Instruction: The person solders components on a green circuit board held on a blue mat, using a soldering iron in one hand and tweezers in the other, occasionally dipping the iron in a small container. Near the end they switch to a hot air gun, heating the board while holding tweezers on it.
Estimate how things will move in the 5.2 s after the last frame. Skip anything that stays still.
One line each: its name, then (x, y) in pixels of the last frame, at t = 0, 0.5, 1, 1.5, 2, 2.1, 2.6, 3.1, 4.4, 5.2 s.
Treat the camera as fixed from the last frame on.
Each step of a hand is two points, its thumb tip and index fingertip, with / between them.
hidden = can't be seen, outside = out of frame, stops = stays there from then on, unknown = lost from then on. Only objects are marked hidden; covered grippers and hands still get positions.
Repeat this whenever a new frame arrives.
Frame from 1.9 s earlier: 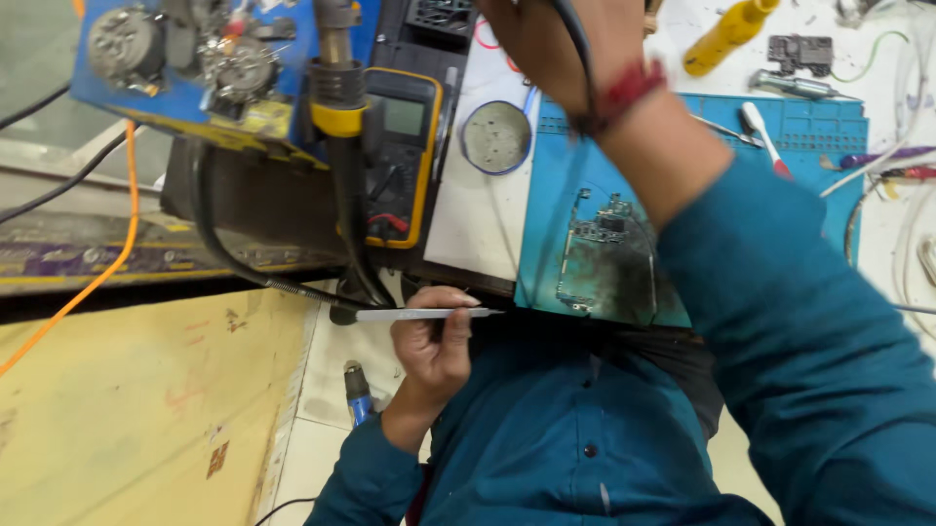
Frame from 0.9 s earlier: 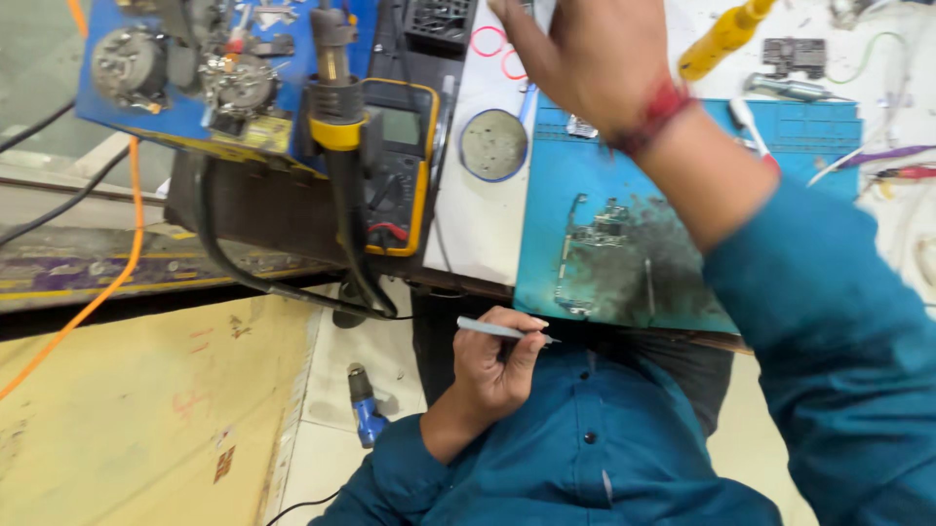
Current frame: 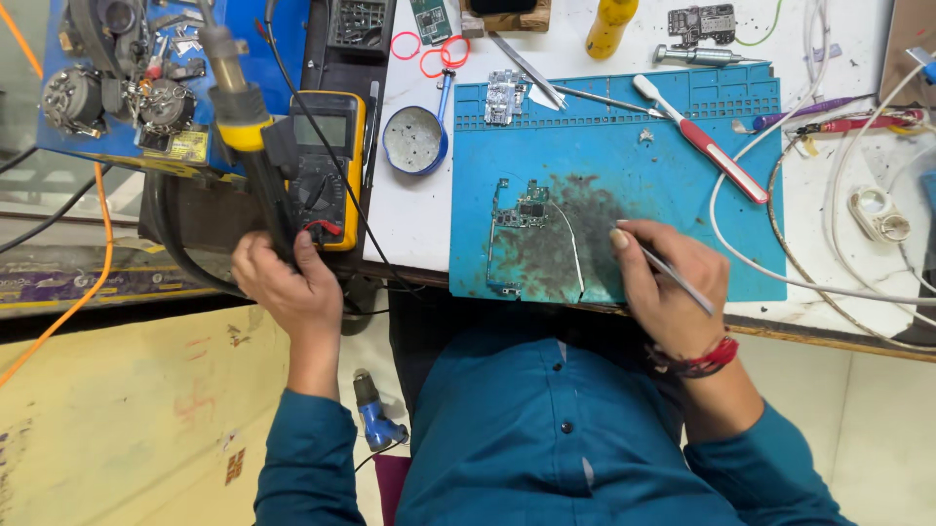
metal tweezers: (670, 272) (514, 318) (498, 300) (547, 220) (613, 185) (597, 191) (638, 179) (655, 205) (632, 223) (624, 222)
black and yellow hot air gun: (252, 150) (484, 210) (494, 222) (382, 202) (458, 35) (464, 40) stops
green circuit board: (519, 215) (519, 215) (517, 216) (515, 218) (538, 170) (533, 167) (511, 144) stops
left hand: (302, 233)/(266, 231) (411, 304)/(386, 281) (480, 346)/(449, 280) (264, 254)/(286, 220) outside/(486, 9) outside/(489, 31) (515, 8)/(491, 52) (515, 26)/(485, 79) (529, 32)/(502, 81) (533, 30)/(508, 85)
right hand: (622, 236)/(622, 228) (511, 326)/(499, 315) (481, 257)/(459, 231) (527, 223)/(527, 186) (573, 200)/(574, 155) (561, 211)/(562, 161) (604, 175)/(628, 126) (597, 210)/(604, 183) (590, 220)/(596, 204) (590, 221)/(595, 205)

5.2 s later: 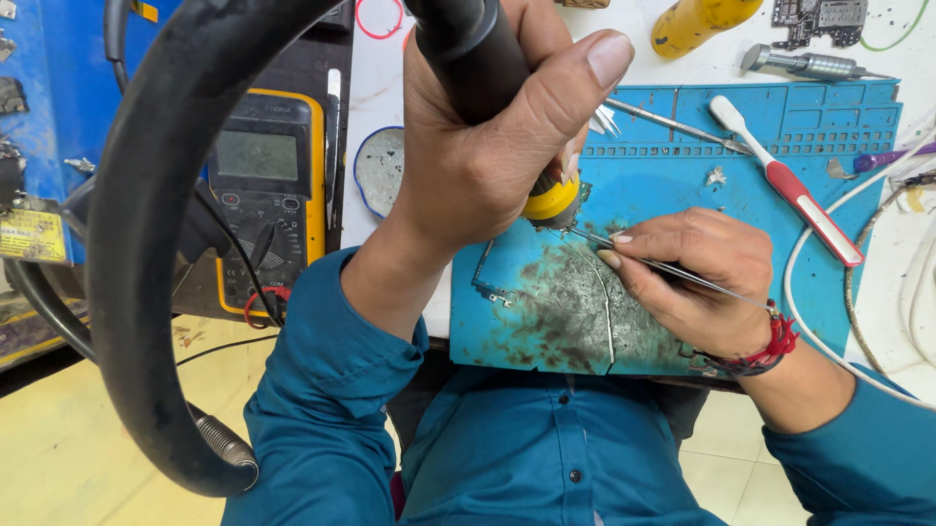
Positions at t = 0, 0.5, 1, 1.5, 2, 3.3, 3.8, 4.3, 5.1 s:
black and yellow hot air gun: (502, 102) (495, 97) (498, 100) (494, 101) (489, 98) stops

